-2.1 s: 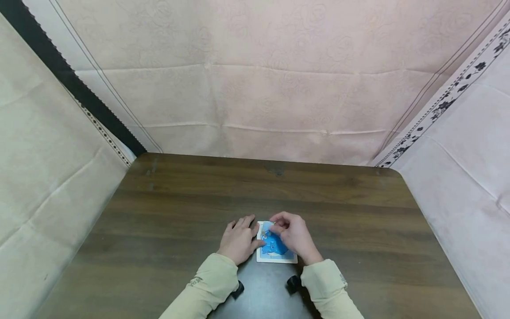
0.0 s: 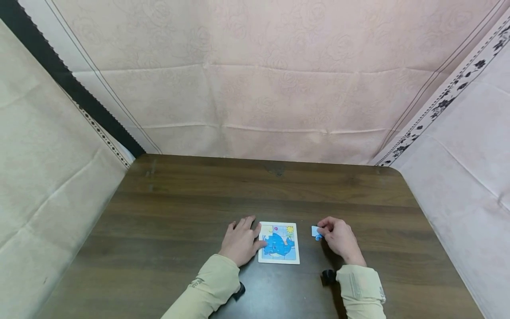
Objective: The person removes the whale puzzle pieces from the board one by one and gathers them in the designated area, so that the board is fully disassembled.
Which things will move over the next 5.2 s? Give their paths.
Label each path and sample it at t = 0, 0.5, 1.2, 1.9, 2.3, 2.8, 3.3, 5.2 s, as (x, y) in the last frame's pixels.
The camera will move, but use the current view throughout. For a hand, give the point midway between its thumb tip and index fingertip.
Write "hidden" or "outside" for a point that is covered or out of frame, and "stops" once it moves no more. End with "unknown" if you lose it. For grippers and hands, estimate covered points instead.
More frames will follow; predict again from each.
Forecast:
right hand: (318, 229) (317, 230) (317, 231) (287, 228) (280, 231) stops

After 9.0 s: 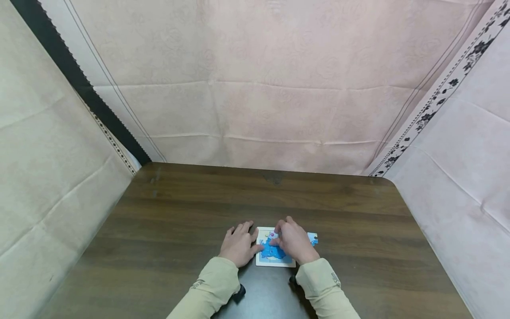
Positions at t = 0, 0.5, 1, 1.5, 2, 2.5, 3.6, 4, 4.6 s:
blue puzzle piece with pink spot: (273, 235) (272, 237) (270, 239) (316, 232) (332, 237) stops
right hand: (271, 239) (269, 239) (271, 238) (316, 228) (334, 232) (331, 235) (331, 237) (334, 233) (320, 227)

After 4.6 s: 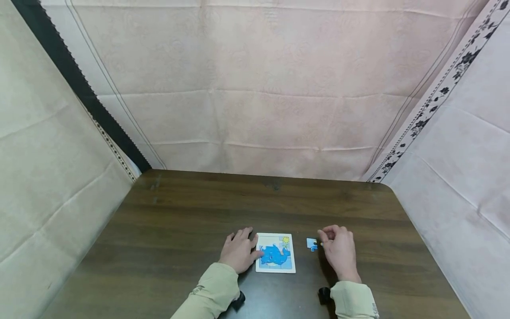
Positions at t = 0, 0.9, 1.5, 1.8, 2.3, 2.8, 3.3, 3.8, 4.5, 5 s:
corner puzzle piece with yellow sun: (285, 242) (285, 242) (285, 242) (285, 242) (285, 242) (282, 243) (291, 238) (331, 236) (345, 244) (344, 244)
right hand: (319, 233) (282, 245) (281, 245) (282, 245) (282, 244) (280, 243) (289, 235) (329, 233) (345, 239) (346, 241)

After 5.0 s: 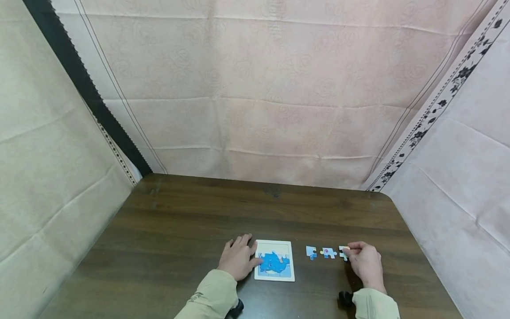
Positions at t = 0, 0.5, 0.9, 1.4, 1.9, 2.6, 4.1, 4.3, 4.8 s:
right hand: (345, 249) (343, 250) (343, 250) (343, 250) (342, 250) (343, 245) (264, 255) stops

